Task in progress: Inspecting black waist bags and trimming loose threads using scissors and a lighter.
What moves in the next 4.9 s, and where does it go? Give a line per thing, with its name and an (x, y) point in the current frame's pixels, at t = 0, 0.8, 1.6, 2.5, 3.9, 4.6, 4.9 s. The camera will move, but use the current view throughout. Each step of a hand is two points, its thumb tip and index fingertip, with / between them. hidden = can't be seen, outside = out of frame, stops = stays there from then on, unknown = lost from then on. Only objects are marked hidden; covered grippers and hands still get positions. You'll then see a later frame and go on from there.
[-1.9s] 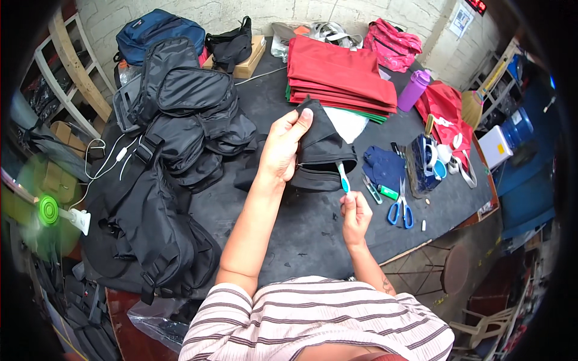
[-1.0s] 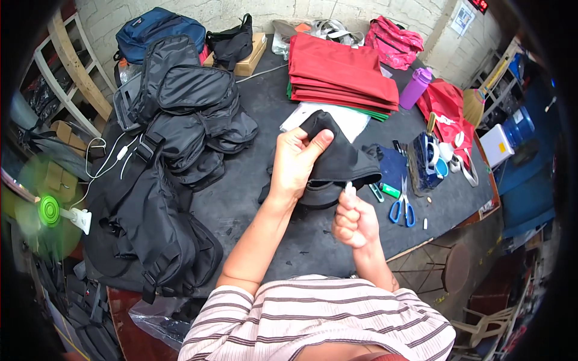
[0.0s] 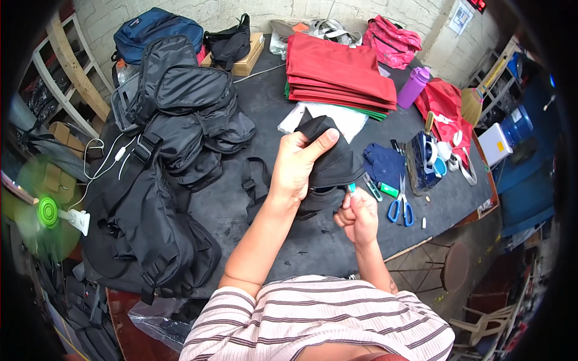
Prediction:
black waist bag: (325, 169) (331, 176) (324, 185) (326, 169) (330, 170) stops
teal and white toothbrush: (352, 189) (347, 206) (352, 203) (343, 196) (347, 191) (351, 191) (351, 187)
left hand: (335, 135)/(336, 132) (346, 145)/(342, 143) (344, 148)/(342, 147) (323, 130)/(332, 130) (317, 127)/(329, 126) (329, 135)/(330, 129) (319, 131)/(325, 129)
right hand: (359, 194)/(348, 206) (349, 211)/(342, 218) (348, 203)/(353, 217) (345, 203)/(336, 210) (350, 193)/(352, 209) (354, 194)/(350, 210) (351, 191)/(344, 200)

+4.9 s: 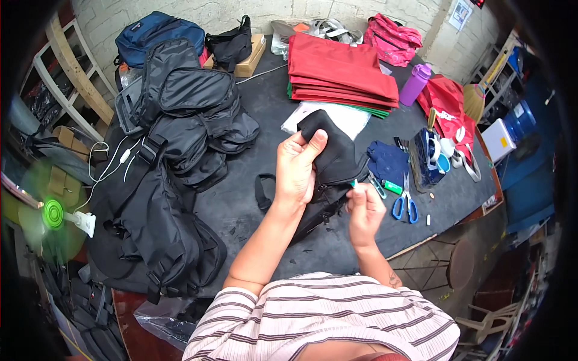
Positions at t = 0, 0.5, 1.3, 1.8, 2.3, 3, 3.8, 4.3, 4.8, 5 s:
black waist bag: (331, 171) (339, 177) (329, 163) (328, 169) (329, 170) (326, 166) (333, 173) (334, 169) (343, 173) (342, 170)
teal and white toothbrush: (354, 184) (358, 198) (342, 183) (344, 183) (345, 185) (342, 180) (375, 192) stops
left hand: (320, 129)/(327, 127) (354, 139)/(354, 139) (325, 119)/(333, 122) (313, 126)/(327, 127) (316, 124)/(327, 127) (344, 124)/(342, 109) (351, 125)/(356, 120) (339, 109)/(348, 118) (344, 115)/(334, 144) (336, 108)/(343, 122)
right hand: (353, 188)/(347, 198) (358, 195)/(358, 211) (352, 193)/(346, 207) (352, 187)/(348, 201) (353, 185)/(348, 203) (348, 188)/(345, 201) (366, 162)/(368, 155) (352, 142)/(339, 147) (359, 134)/(356, 141) (354, 140)/(350, 132)

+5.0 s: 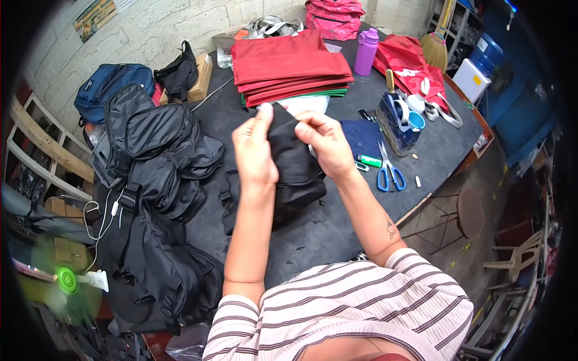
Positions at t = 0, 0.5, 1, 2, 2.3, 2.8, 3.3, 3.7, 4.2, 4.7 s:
black waist bag: (294, 164) (263, 154) (276, 153) (283, 159) (281, 160) (312, 193) (298, 180) (277, 205) (277, 210) (274, 212)
small white chalk piece: (418, 181) (418, 181) (419, 161) (274, 107) (361, 123) hidden hidden hidden hidden hidden
left hand: (267, 107)/(279, 118) (209, 100)/(238, 88) (229, 110)/(271, 104) (240, 116)/(275, 110) (234, 109)/(262, 98) (197, 85)/(251, 67) (218, 131)/(237, 114) (257, 131)/(251, 131) (283, 175)/(260, 155) (277, 190)/(276, 179)
right hand: (298, 131)/(292, 124) (381, 145)/(384, 143) (418, 159)/(419, 156) (310, 107)/(306, 99) (372, 125)/(372, 122) (371, 150)/(352, 157) (327, 145)/(316, 145) (345, 170)/(349, 163) (360, 169)/(360, 166) (368, 160)/(368, 158)

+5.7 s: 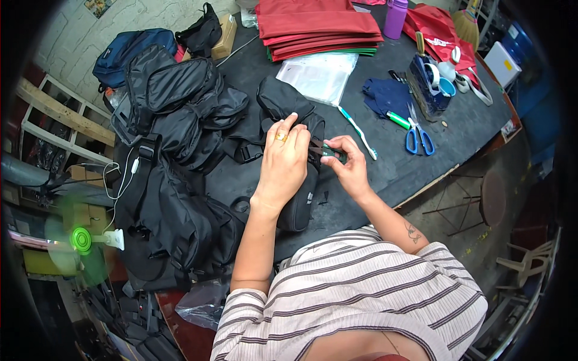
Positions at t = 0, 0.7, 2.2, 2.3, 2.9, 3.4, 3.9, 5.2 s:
black waist bag: (300, 158) (302, 162) (302, 154) (305, 155) (306, 153) (307, 152) (309, 153) (319, 107)
small green thread snips: (326, 151) (330, 147) (310, 120) (311, 119) (319, 114) (330, 128) (326, 149) (370, 144)
left hand: (302, 145)/(305, 136) (301, 139)/(306, 133) (290, 115)/(293, 117) (292, 115)/(294, 117) (289, 114)/(292, 114) (307, 125)/(283, 100) (306, 124)/(281, 101) (230, 81)/(225, 62)
right hand: (324, 158)/(327, 146) (328, 156)/(330, 143) (321, 125)/(323, 113) (321, 124)/(323, 112) (325, 118)/(330, 104) (334, 133)/(340, 123) (335, 148)/(342, 140) (382, 59)/(390, 55)

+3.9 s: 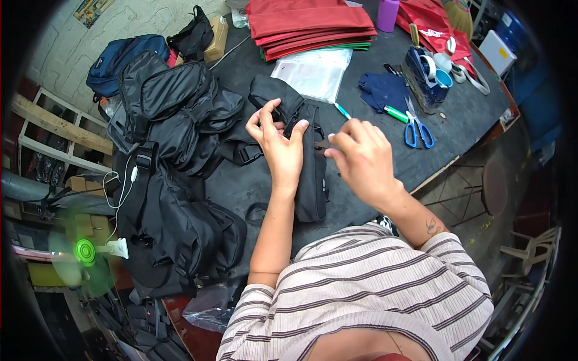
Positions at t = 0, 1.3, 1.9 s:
black waist bag: (307, 153) (315, 106) (314, 99)
small green thread snips: (325, 149) (370, 140) (370, 140)
left hand: (303, 124)/(276, 102) (223, 84)/(216, 65) (227, 76)/(227, 61)
right hand: (334, 148)/(340, 139) (378, 53)/(385, 48) (375, 45)/(380, 38)

